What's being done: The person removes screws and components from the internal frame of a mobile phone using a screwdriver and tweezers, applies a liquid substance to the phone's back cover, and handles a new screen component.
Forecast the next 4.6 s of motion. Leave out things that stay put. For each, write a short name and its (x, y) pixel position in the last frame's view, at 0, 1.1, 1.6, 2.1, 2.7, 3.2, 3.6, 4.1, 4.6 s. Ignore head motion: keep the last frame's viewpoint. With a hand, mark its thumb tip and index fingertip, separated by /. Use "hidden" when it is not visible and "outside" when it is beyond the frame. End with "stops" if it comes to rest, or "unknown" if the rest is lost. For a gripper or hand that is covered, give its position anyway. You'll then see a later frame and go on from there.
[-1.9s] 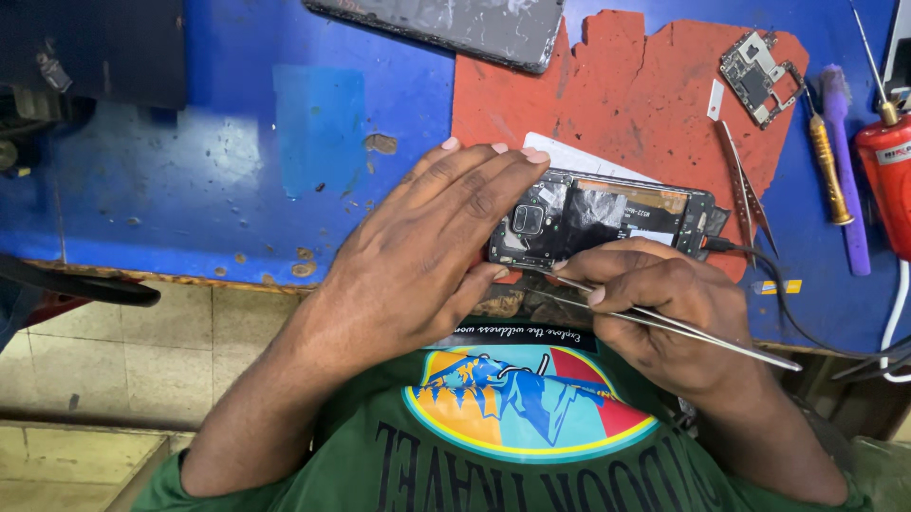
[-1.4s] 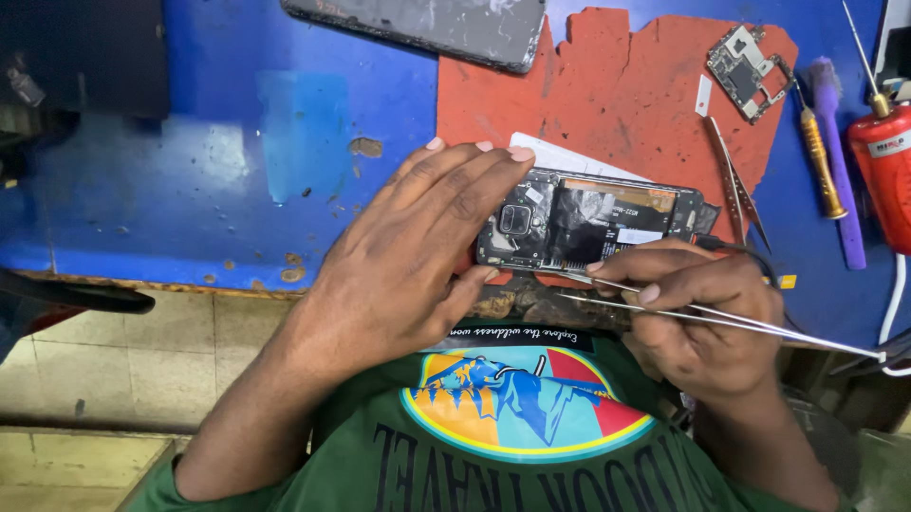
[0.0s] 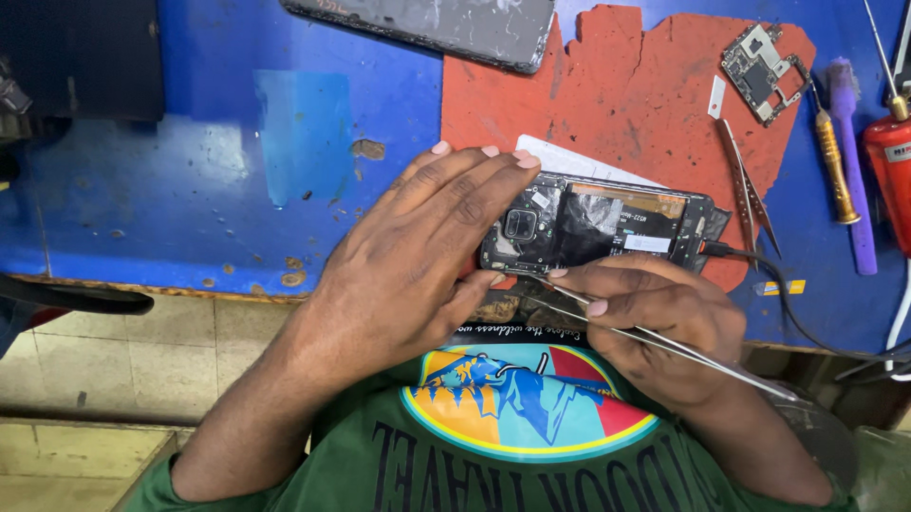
large steel tweezers: (662, 341) (671, 343) (744, 349) (850, 360) (841, 182) (898, 186) stops
purple toothbrush: (854, 168) (854, 168) (854, 168) (854, 168) (866, 103) (729, 207) (581, 276) (767, 318) (609, 185)
left hand: (487, 283)/(525, 160) (486, 284)/(519, 165) (498, 283)/(529, 161) (507, 278)/(541, 154) (504, 273)/(548, 145) (502, 280)/(541, 138) (505, 273)/(536, 141) (510, 277)/(547, 144) (518, 284)/(530, 114)
right hand: (579, 309)/(613, 305) (585, 316)/(614, 307) (651, 323)/(682, 315) (732, 315)/(772, 311) (889, 182)/(909, 148) (780, 250)/(782, 227) (602, 316)/(600, 279) (785, 344)/(796, 323) (622, 226)/(638, 226)

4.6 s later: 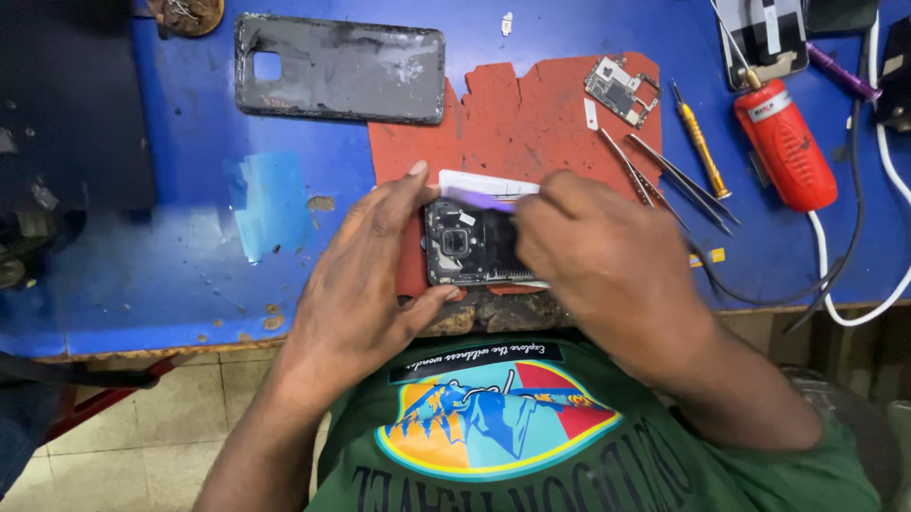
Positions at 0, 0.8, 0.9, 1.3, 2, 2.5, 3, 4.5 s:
purple toothbrush: (501, 205) (747, 165) (697, 178) stops
dark grey phone back cover: (340, 70) (340, 70) (340, 70) (362, 35) (314, 108) (343, 248) (320, 291) (314, 261)
red electric glue remover tool: (784, 145) (784, 145) (784, 145) (832, 116) (687, 202) (629, 167) (610, 158) (544, 208)
opened black smartphone: (498, 245) (516, 217) stops
left hand: (454, 297)/(419, 161) (452, 272)/(420, 155) (398, 197)/(389, 106) (355, 83)/outside (273, 94)/(301, 21) (359, 227)/(385, 197) (346, 270)/(391, 228) (330, 236)/(357, 186)
right hand: (525, 236)/(538, 234) (735, 182)/(750, 170) (749, 172)/(777, 155) (816, 139)/outside (630, 230)/(698, 150) (589, 193)/(619, 129) (577, 186)/(586, 117) (533, 234)/(511, 189)

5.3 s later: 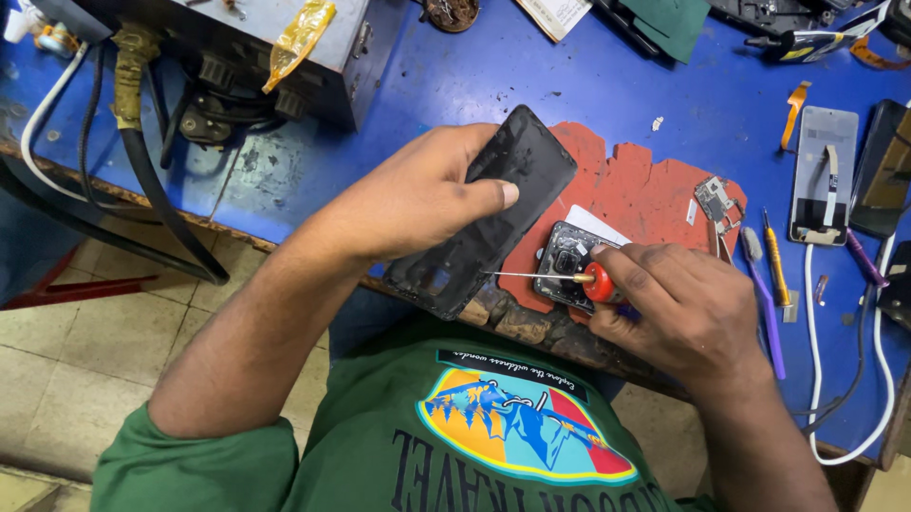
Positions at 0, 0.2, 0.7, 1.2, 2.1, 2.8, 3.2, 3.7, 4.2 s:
dark grey phone back cover: (484, 216) (481, 207) (486, 185) (484, 170) (488, 160) (485, 155) (478, 148) (475, 145) (472, 139)
red electric glue remover tool: (601, 282) (598, 283) (613, 269) (605, 281) (619, 293) (644, 283) (617, 293) (620, 291) (645, 291)
left hand: (512, 195)/(530, 178) (510, 181)/(529, 164) (509, 157)/(528, 131) (497, 135)/(514, 113) (493, 122)/(506, 99) (491, 117)/(501, 86) (482, 109)/(495, 81) (475, 110)/(489, 77) (467, 101)/(475, 65)
right hand: (602, 290)/(606, 254) (602, 293)/(606, 256) (612, 273)/(619, 239) (605, 285)/(614, 250) (614, 298)/(632, 261) (628, 281)/(657, 255) (606, 299)/(628, 263) (614, 298)/(634, 260) (635, 294)/(661, 254)

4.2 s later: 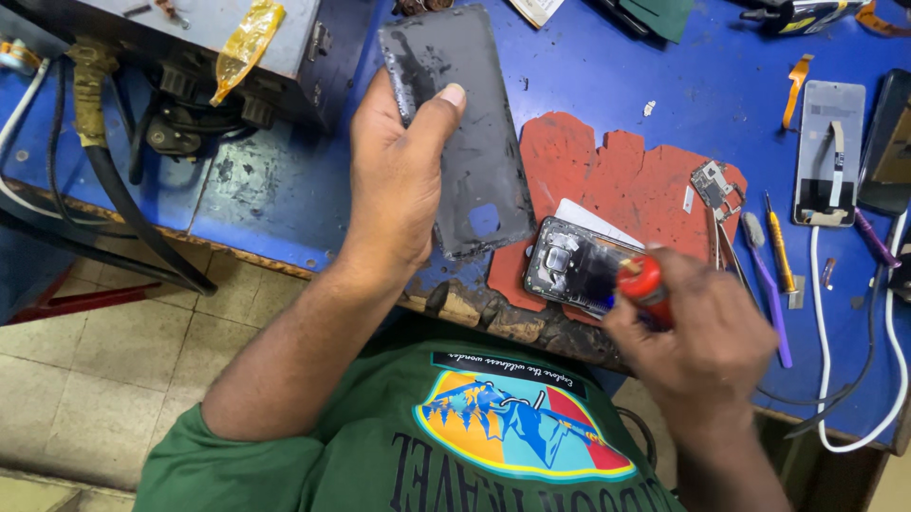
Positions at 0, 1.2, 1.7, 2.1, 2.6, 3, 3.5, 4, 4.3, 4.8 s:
dark grey phone back cover: (460, 134) (447, 128) (444, 128) (443, 127) (440, 127) (433, 124) (442, 126) (456, 138) (479, 158) (527, 160)
red electric glue remover tool: (645, 284) (610, 298) (605, 301) (595, 307) (577, 316) (566, 320) (554, 330) (547, 329) (545, 328) (618, 317)
left hand: (453, 95)/(460, 56) (392, 76)/(472, 59) (369, 79)/(461, 50) (351, 81)/(458, 54) (344, 85)/(449, 51) (312, 102)/(433, 43) (303, 140)/(443, 72) (322, 167)/(460, 85) (354, 189)/(492, 114) (461, 241)/(454, 32)
right hand: (635, 287)/(661, 246) (592, 305)/(620, 261) (587, 308)/(615, 265) (579, 314)/(604, 271) (563, 324)/(580, 279) (553, 332)/(569, 287) (534, 341)/(551, 293) (527, 339)/(544, 291) (527, 340)/(541, 288) (585, 325)/(626, 273)

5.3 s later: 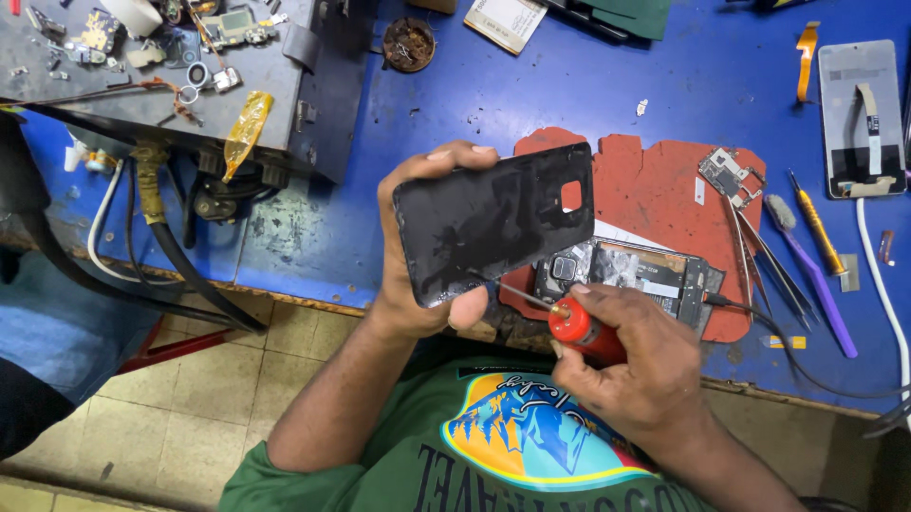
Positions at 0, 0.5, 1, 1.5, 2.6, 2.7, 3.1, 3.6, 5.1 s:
dark grey phone back cover: (494, 220) (515, 243) (520, 236) (424, 161) (401, 159) (404, 157) (406, 159) (530, 221) (538, 251)
red electric glue remover tool: (584, 330) (573, 333) (597, 319) (564, 343) (542, 350) (542, 352) (532, 375) (616, 304) (619, 327)
left hand: (476, 321)/(440, 161) (481, 343)/(476, 192) (493, 329)/(479, 192) (511, 218)/(409, 207) (500, 200)/(449, 240) (503, 199)/(452, 235) (499, 195)/(461, 229) (518, 323)/(492, 164) (505, 340)/(509, 206)
right hand: (559, 340)/(587, 297) (556, 343)/(573, 299) (573, 336)/(592, 283) (550, 362)/(562, 308) (537, 375)/(533, 325) (537, 376)/(533, 326) (534, 402)/(520, 347) (603, 321)/(623, 271) (617, 338)/(621, 299)

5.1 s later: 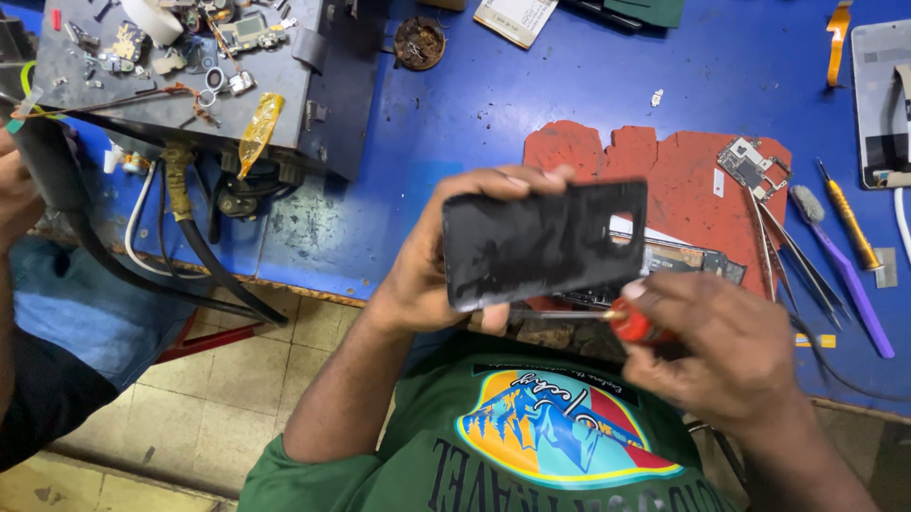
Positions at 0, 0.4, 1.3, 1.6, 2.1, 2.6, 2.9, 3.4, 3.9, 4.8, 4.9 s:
dark grey phone back cover: (545, 242) (485, 200) (616, 291) (885, 99) (715, 136) stops
red electric glue remover tool: (638, 323) (776, 276) (884, 244) stops
opened black smartphone: (658, 262) (658, 262) (658, 262) (658, 262) (624, 254) (669, 249) (654, 266) (692, 234) (691, 249) (644, 225) (651, 226)
left hand: (506, 329)/(511, 196) (461, 267)/(450, 97) (618, 285)/(610, 303) (455, 175)/(474, 174) (593, 309)/(599, 223) (593, 307)/(601, 217) (597, 312)/(606, 238) (630, 243)/(630, 190) (617, 235)/(616, 213) (595, 205)/(595, 186) (600, 208)/(601, 188)
right hand: (631, 333)/(634, 293) (736, 287)/(774, 249) (684, 278)/(690, 244) (876, 189)/outside (616, 313)/(637, 234) (691, 302)/(754, 238) (648, 336)/(666, 264) (700, 284)/(700, 251) (688, 288)/(706, 226) (759, 251)/(776, 216) (715, 261)/(720, 217)

